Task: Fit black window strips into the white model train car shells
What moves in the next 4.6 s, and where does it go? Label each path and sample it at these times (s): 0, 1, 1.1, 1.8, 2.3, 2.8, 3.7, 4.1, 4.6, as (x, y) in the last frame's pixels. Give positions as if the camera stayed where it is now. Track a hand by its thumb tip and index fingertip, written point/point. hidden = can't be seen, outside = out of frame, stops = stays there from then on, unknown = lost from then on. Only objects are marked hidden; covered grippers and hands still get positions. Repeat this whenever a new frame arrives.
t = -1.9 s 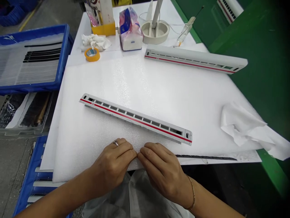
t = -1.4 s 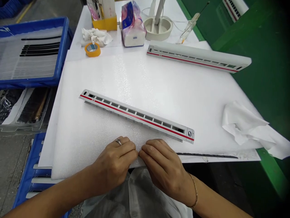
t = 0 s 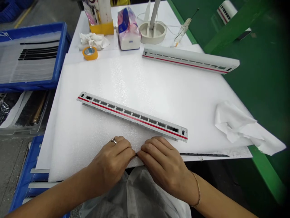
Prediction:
black window strip: (183, 154) (172, 194) (171, 196) (174, 196) (172, 194) (188, 202) outside (201, 199) (188, 185)
left hand: (128, 153)/(137, 158) (136, 175)/(136, 192) (138, 178)/(136, 197) (139, 171)/(135, 187) (139, 168)/(132, 187) (149, 185)/(150, 189) (131, 173)/(135, 181) (121, 155)/(122, 164) (119, 149)/(117, 149)
right hand: (145, 155)/(138, 156) (148, 188)/(146, 193) (148, 192)/(149, 198) (147, 193)/(147, 189) (145, 193)/(148, 193) (161, 188)/(156, 193) (170, 190)/(155, 193) (167, 186)/(164, 196) (169, 176)/(159, 158)

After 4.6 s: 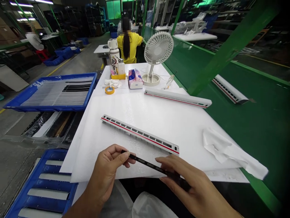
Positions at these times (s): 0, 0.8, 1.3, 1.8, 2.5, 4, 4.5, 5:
white train car shell with red stripe: (138, 134) (132, 129) (130, 128) (130, 128) (130, 129) (137, 135) (136, 135) (142, 137)
black window strip: (172, 175) (134, 124) (131, 123) (131, 124) (131, 124) (139, 131) (132, 134) (134, 134)
left hand: (130, 150)/(129, 152) (104, 119)/(107, 109) (105, 121)/(108, 113) (104, 122)/(108, 116) (107, 123)/(113, 118) (113, 119)/(113, 118) (113, 120)/(110, 118) (113, 123)/(112, 121)
right hand: (163, 175)/(156, 161) (134, 126)/(125, 121) (136, 128)/(126, 122) (132, 126)/(125, 123) (129, 125)/(125, 123) (133, 131)/(127, 128) unknown

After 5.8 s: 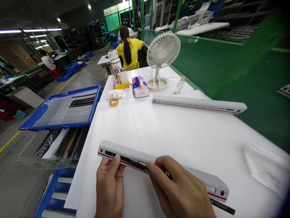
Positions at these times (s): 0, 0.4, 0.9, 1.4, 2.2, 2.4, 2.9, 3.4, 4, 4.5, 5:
white train car shell with red stripe: (153, 166) (154, 167) (151, 169) (152, 171) (156, 172) (157, 171) (163, 169) (160, 166) (157, 164) (150, 164) (146, 162)
black window strip: (156, 170) (164, 177) (158, 177) (154, 179) (159, 181) (160, 180) (163, 178) (164, 173) (163, 172) (153, 170) (149, 167)
left hand: (119, 153)/(112, 142) (118, 157)/(115, 148) (119, 161)/(115, 147) (140, 170)/(137, 158) (152, 173)/(148, 163) (153, 174)/(148, 162) (163, 174)/(164, 170) (157, 169)/(157, 165) (161, 169)/(158, 165) (172, 176)/(167, 166) (180, 178)/(172, 171)
right hand: (159, 170)/(148, 166) (160, 171)/(165, 176) (157, 170)/(158, 163) (159, 173)/(160, 165) (167, 177)/(163, 162) (170, 177)/(164, 161) (172, 174)/(166, 159) (174, 171)/(167, 158) (181, 178)/(173, 163) (184, 176)/(178, 165) (199, 180)/(189, 168)

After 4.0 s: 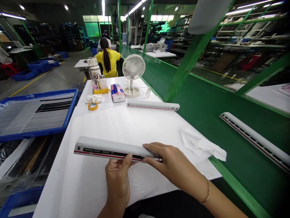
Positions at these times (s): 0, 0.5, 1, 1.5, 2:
white train car shell with red stripe: (129, 151) (125, 152) (121, 151) (119, 149) (121, 147)
black window strip: (133, 156) (127, 156) (124, 155) (122, 154) (122, 150)
left hand: (131, 153)/(130, 151) (139, 156)/(136, 151) (144, 156)/(139, 154) (144, 157)/(140, 153) (141, 151)/(139, 150)
right hand: (145, 157)/(141, 148) (147, 155)/(143, 149) (155, 156)/(151, 150) (156, 157)/(154, 151) (156, 154)/(152, 150)

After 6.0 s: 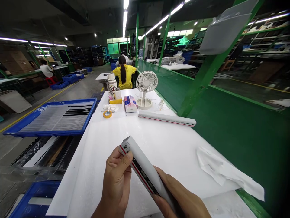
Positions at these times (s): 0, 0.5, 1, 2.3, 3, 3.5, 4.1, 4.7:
white train car shell with red stripe: (152, 179) (154, 177) (158, 179) (156, 175) (153, 170) (154, 172) (155, 171) (156, 176)
black window strip: (148, 182) (150, 180) (155, 183) (159, 175) (155, 170) (156, 172) (157, 171) (157, 175)
left hand: (132, 150)/(133, 145) (133, 148)/(135, 145) (135, 149)/(136, 152) (131, 147)/(135, 150) (130, 148)/(134, 150) (129, 147)/(134, 148) (128, 146)/(130, 147) (131, 150)/(130, 150)

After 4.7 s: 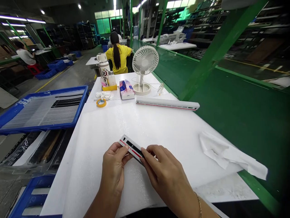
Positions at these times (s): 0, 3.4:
white train car shell with red stripe: (161, 171) (133, 147)
black window strip: (161, 170) (157, 116)
left hand: (130, 143)/(129, 143) (101, 146)/(101, 140)
right hand: (146, 156)/(140, 151) (250, 141)/(239, 125)

